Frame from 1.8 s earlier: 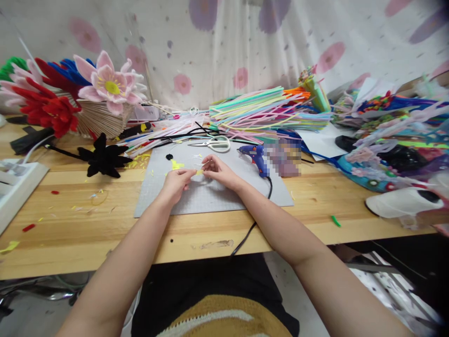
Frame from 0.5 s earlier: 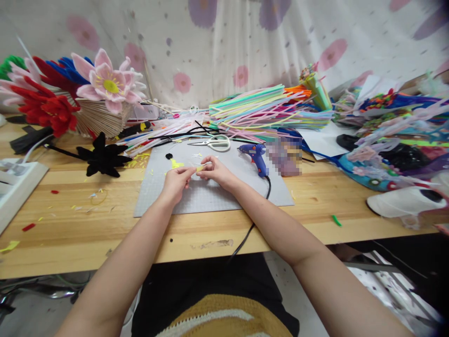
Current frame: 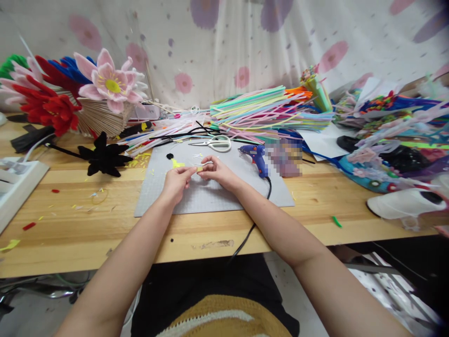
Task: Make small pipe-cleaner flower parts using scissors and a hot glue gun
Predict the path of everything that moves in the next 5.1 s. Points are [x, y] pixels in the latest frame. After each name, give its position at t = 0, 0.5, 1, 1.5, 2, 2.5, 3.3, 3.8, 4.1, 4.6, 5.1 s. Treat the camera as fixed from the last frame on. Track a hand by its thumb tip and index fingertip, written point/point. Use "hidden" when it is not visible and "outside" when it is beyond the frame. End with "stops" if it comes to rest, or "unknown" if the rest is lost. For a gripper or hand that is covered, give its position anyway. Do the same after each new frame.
left hand: [199, 168]/[195, 171] [195, 162]/[196, 170] [199, 169]/[196, 171] [200, 168]/[193, 171] [200, 166]/[195, 171] [200, 168]/[196, 169] [196, 168]/[184, 170] [200, 163]/[193, 170] [199, 166]/[198, 169] [201, 166]/[198, 166] [198, 163]/[196, 165]

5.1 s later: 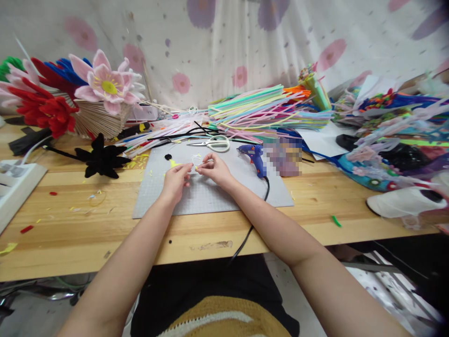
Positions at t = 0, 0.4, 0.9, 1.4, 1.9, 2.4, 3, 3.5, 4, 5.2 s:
blue hot glue gun: [255, 154] [255, 154] [255, 154] [255, 154] [255, 153] [222, 163] [220, 165] [219, 165] [220, 164] [234, 156]
right hand: [196, 170]/[205, 162] [196, 171]/[204, 163] [196, 171]/[206, 162] [224, 174]/[227, 169] [245, 161]/[249, 159] [215, 173]/[217, 171] [213, 174]/[211, 170] [213, 174]/[211, 169] [212, 174]/[213, 171] [224, 165]/[225, 165]

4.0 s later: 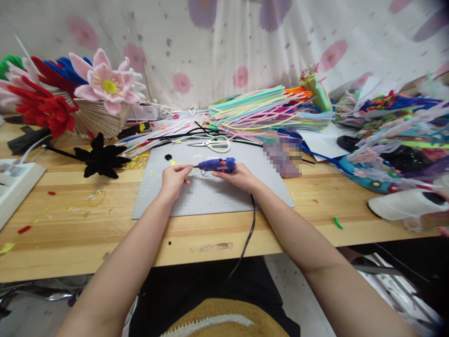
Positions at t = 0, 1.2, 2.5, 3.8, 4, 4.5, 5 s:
blue hot glue gun: [220, 165] [235, 157] [256, 152] stops
small yellow-tipped stamen: [193, 167] [191, 165] [188, 166] [180, 162] [170, 161] [179, 160] [194, 167]
left hand: [194, 167]/[193, 167] [192, 165]/[190, 165] [189, 165]/[183, 169] [181, 160]/[177, 160] [171, 159]/[163, 157] [181, 158]/[177, 158] [198, 166]/[188, 163]
right hand: [213, 174]/[213, 172] [224, 166]/[226, 165] [252, 141]/[266, 126] [214, 157]/[215, 151] [215, 161]/[218, 154] [205, 169]/[205, 160] [201, 165]/[203, 159]

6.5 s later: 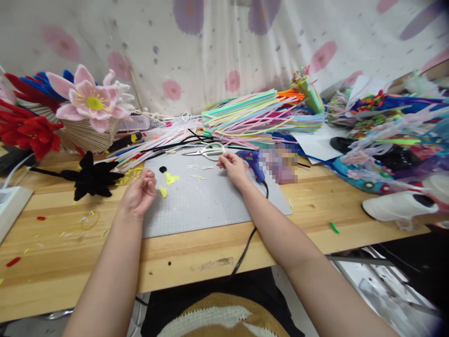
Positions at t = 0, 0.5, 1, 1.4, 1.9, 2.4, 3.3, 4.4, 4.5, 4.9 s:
thin white stamen stem: [208, 168] [208, 168] [208, 168] [208, 168] hidden hidden [207, 163] [206, 158] [208, 156] [211, 159]
left hand: [148, 172]/[145, 171] [140, 167]/[133, 177] [142, 170]/[140, 174] [131, 169]/[134, 175] [126, 172]/[131, 177] [132, 168]/[130, 174] [205, 166]/[199, 157] [206, 165]/[200, 157] [205, 166]/[200, 157] [203, 170]/[200, 156]
right hand: [219, 155]/[221, 160] [219, 164]/[219, 163] [220, 164]/[221, 162] [220, 165]/[218, 158] [208, 165]/[205, 156] [208, 165]/[207, 158] [207, 164]/[211, 158] [210, 158]/[216, 154] [213, 155]/[219, 151] [216, 153]/[218, 151]

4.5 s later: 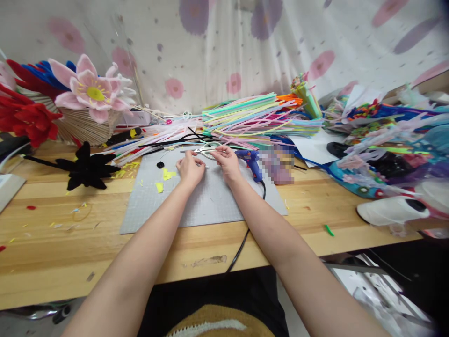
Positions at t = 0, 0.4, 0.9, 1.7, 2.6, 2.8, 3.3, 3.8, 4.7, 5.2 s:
blue hot glue gun: [250, 159] [250, 159] [250, 159] [250, 159] [250, 159] [250, 159] [250, 159] [250, 159] [220, 171] [217, 173]
thin white stamen stem: [206, 154] [209, 157] [197, 169] [175, 172] [188, 176] [188, 177] [159, 182] [160, 171] [184, 176] [184, 176]
left hand: [202, 164]/[198, 155] [201, 168]/[198, 154] [203, 175]/[197, 163] [175, 170]/[168, 166] [189, 179]/[184, 170] [186, 177]/[183, 170] [161, 184]/[153, 178] [161, 171]/[153, 167] [189, 178]/[178, 172] [189, 177]/[178, 172]
right hand: [211, 153]/[217, 150] [214, 151]/[216, 150] [196, 172]/[200, 166] [190, 176]/[189, 167] [190, 176]/[189, 168] [191, 177]/[190, 169] [207, 176]/[204, 170] [259, 183]/[269, 185] [212, 178]/[217, 182] [210, 182]/[211, 179]

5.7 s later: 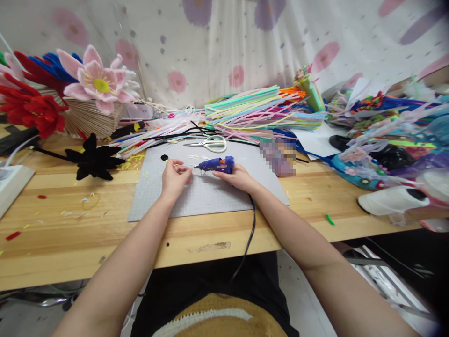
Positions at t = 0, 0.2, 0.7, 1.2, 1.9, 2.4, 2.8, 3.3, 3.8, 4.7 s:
blue hot glue gun: [220, 165] [220, 165] [221, 164] [256, 149] [252, 153] stops
thin white stamen stem: [188, 168] [188, 167] [188, 168] [181, 162] [156, 158] [153, 157] [150, 156] [157, 157] [193, 170] [195, 171]
small yellow fuzzy piece: [174, 167] [174, 167] [174, 167] [174, 167] [174, 167] [174, 167] [168, 163] [183, 159] [200, 173] [200, 174]
left hand: [193, 169]/[182, 163] [193, 169]/[182, 163] [192, 169]/[181, 164] [183, 163]/[170, 159] [156, 156]/[144, 155] [153, 155]/[141, 156] [150, 155]/[139, 155] [158, 156]/[146, 155] [194, 171]/[186, 165] [195, 173]/[188, 166]
right hand: [213, 173]/[213, 170] [213, 173]/[213, 169] [215, 172]/[214, 168] [246, 152]/[247, 159] [246, 175]/[257, 171] [182, 167]/[178, 162] [173, 166]/[167, 161] [185, 156]/[187, 146] [201, 172]/[201, 156] [201, 175]/[198, 157]

